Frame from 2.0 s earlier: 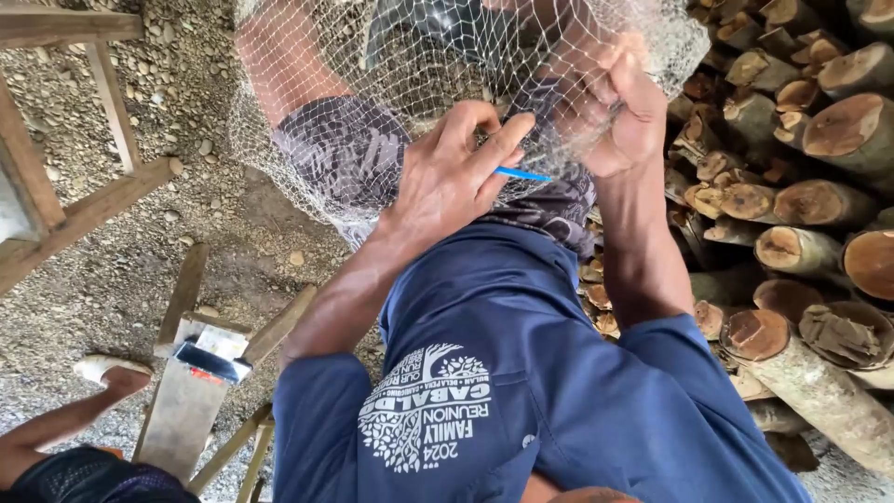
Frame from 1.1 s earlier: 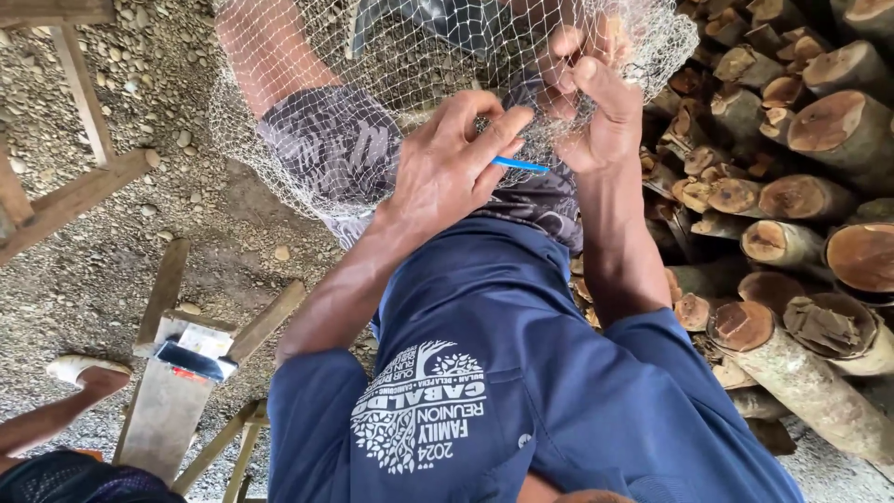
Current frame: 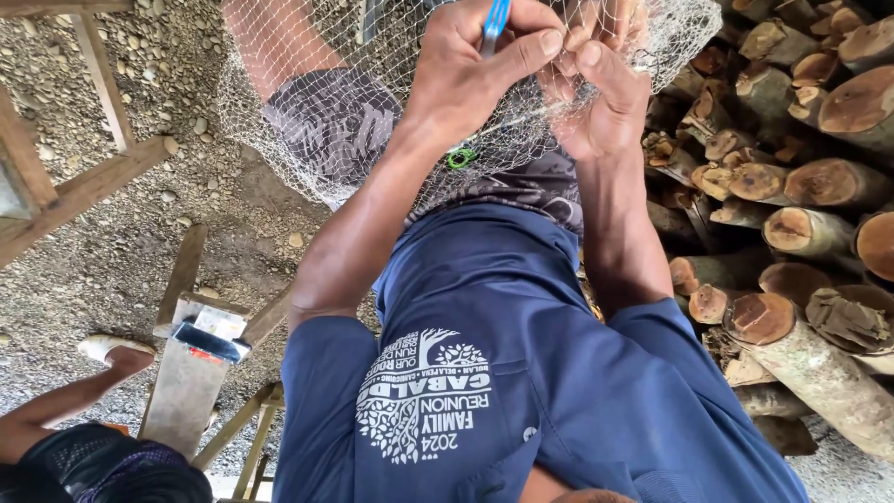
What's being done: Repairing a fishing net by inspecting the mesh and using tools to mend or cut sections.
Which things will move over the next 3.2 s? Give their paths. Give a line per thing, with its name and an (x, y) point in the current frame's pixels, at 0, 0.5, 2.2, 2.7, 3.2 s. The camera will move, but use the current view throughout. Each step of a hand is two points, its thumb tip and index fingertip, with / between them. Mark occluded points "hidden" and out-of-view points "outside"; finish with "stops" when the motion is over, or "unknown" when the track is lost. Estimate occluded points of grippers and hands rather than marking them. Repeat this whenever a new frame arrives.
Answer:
white mesh fishing net: (468, 84) (465, 86) (457, 115) (458, 108) (461, 107)
right hand: (580, 50)/(569, 42) (583, 50)/(574, 42) (591, 46)/(603, 38) (586, 39)/(593, 33) (598, 34)/(601, 29)

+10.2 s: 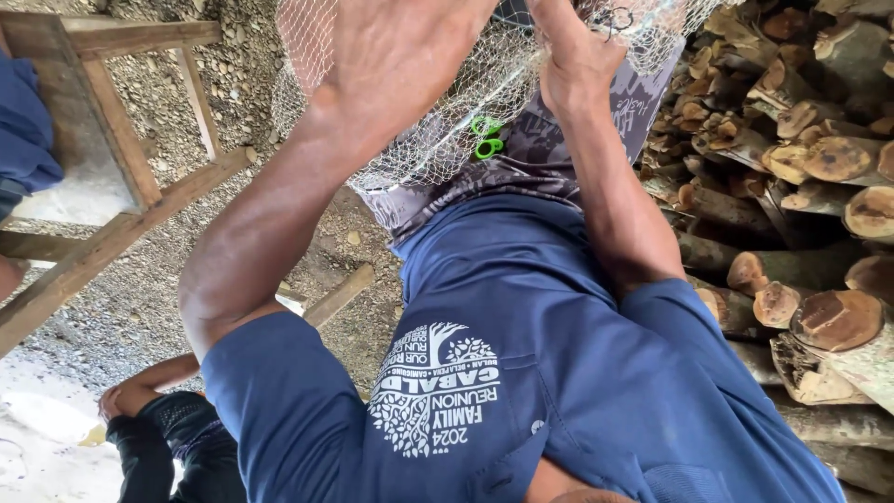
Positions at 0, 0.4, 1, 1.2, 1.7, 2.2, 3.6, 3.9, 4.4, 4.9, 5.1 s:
white mesh fishing net: (489, 77) (490, 78) (468, 83) (471, 88) (492, 51) (489, 75) (483, 71) stops
blue netting needle: hidden (534, 44) (541, 198) (537, 218) (529, 80) (448, 35) (466, 2) (455, 2) (455, 7) (457, 7) (459, 28)
right hand: (530, 2)/outside (555, 32)/outside (536, 48)/(539, 38) (535, 60)/(544, 14) (550, 64)/(548, 70) (537, 42)/(547, 45) (529, 24)/(536, 14) (532, 28)/(538, 16) (536, 26)/outside (529, 28)/(535, 13) (539, 27)/(536, 22)

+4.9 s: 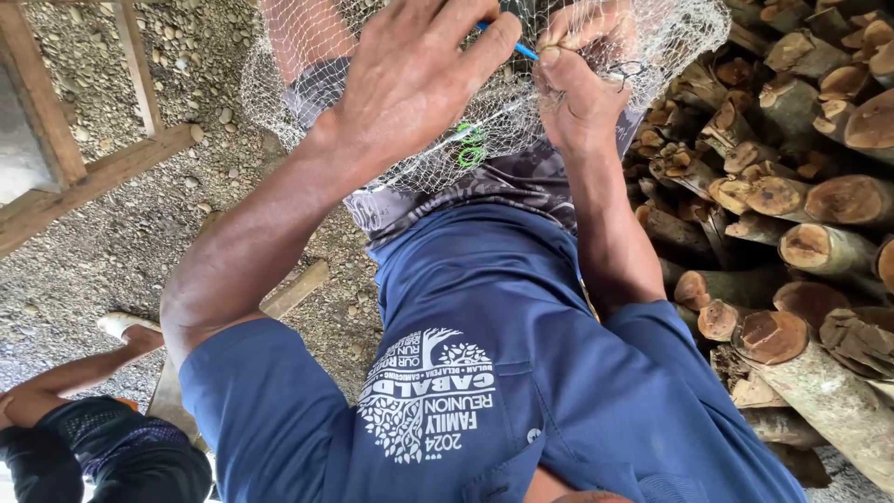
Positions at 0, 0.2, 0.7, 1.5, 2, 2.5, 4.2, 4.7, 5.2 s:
white mesh fishing net: (486, 87) (484, 80) (470, 81) (465, 90) (474, 83) (477, 85) (487, 98) stops
blue netting needle: (485, 27) (482, 47) (530, 162) (510, 191) (513, 224) (592, 214) hidden hidden (487, 34)
left hand: (466, 37)/(499, 31) (497, 70)/(528, 63) (548, 213)/(551, 213) (518, 197)/(525, 189) (515, 223)/(535, 221) (595, 209)/(613, 210) unknown
right hand: (539, 53)/(547, 41) (543, 53)/(540, 47) (532, 82)/(535, 89) (530, 91)/(533, 95) (553, 66)/(557, 42) (576, 76)/(568, 50) (548, 72)/(542, 58) (549, 61)/(539, 56) (544, 55)/(551, 59)

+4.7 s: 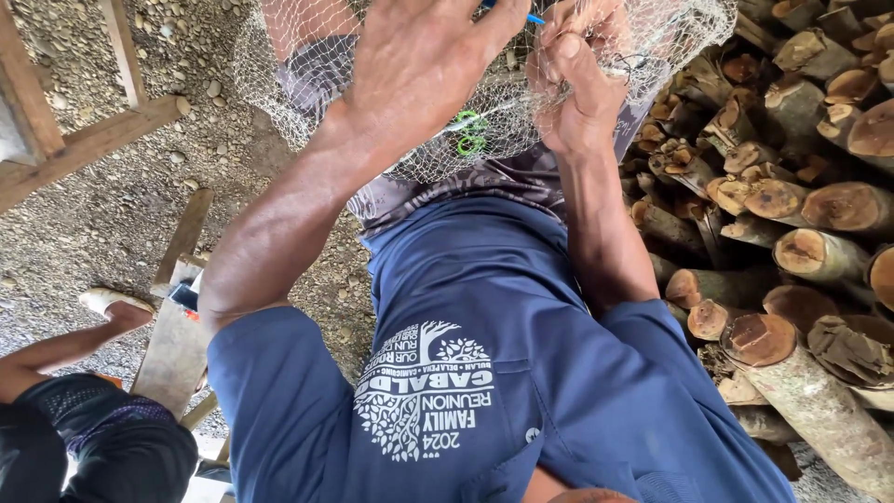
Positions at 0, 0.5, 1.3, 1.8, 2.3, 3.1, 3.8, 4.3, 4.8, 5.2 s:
white mesh fishing net: (489, 81) (490, 80) (489, 82) (489, 84) (482, 67) (506, 66) (506, 52) (519, 70) (511, 79) (499, 68)
blue netting needle: hidden (497, 10) (512, 47) (467, 16) (481, 194) (471, 93) (473, 97) (530, 4) outside (570, 12)
right hand: (560, 43)/(548, 37) (556, 36)/(563, 41) (552, 52)/(545, 26) (545, 55)/(544, 41) (541, 55)/(546, 70) (632, 20)/(601, 31) outside (645, 33)/(617, 28) (665, 41)/(656, 34) (662, 34)/(628, 16)

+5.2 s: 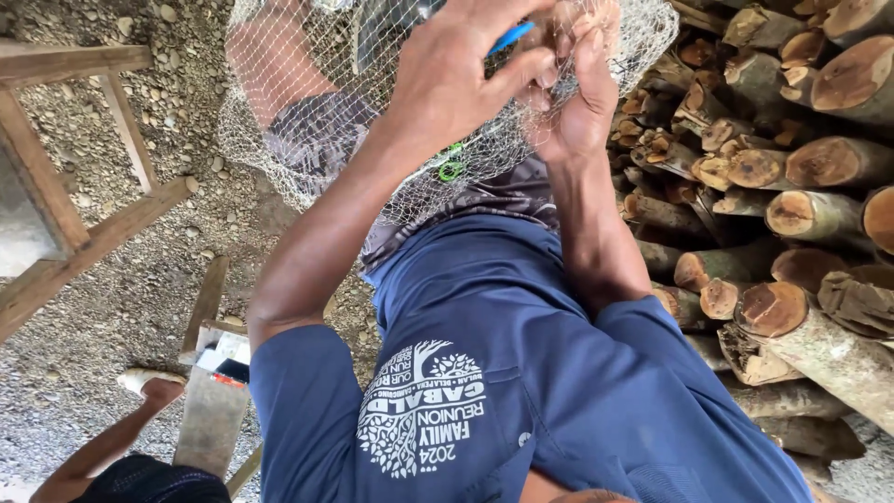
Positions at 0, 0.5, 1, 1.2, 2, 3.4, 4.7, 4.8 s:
white mesh fishing net: (450, 101) (446, 103) (445, 101) (447, 100) (433, 92) (436, 91) (436, 103) (433, 105)
blue netting needle: (500, 42) (483, 54) (457, 41) (467, 39) (582, 92) (507, 147) (418, 114) (474, 66)
left hand: (546, 53)/outside (524, 54)/outside (497, 27)/(501, 19) (506, 27)/(512, 24) (595, 123)/(621, 121) (474, 158)/(520, 122) (416, 110)/(427, 87) (463, 97)/(471, 57)
right hand: (586, 44)/(555, 35) (581, 39)/(546, 40) (559, 47)/(539, 47) (560, 50)/(536, 51) (539, 66)/(525, 68) (584, 35)/(548, 69) (591, 37)/(539, 71) (602, 44)/(546, 71)

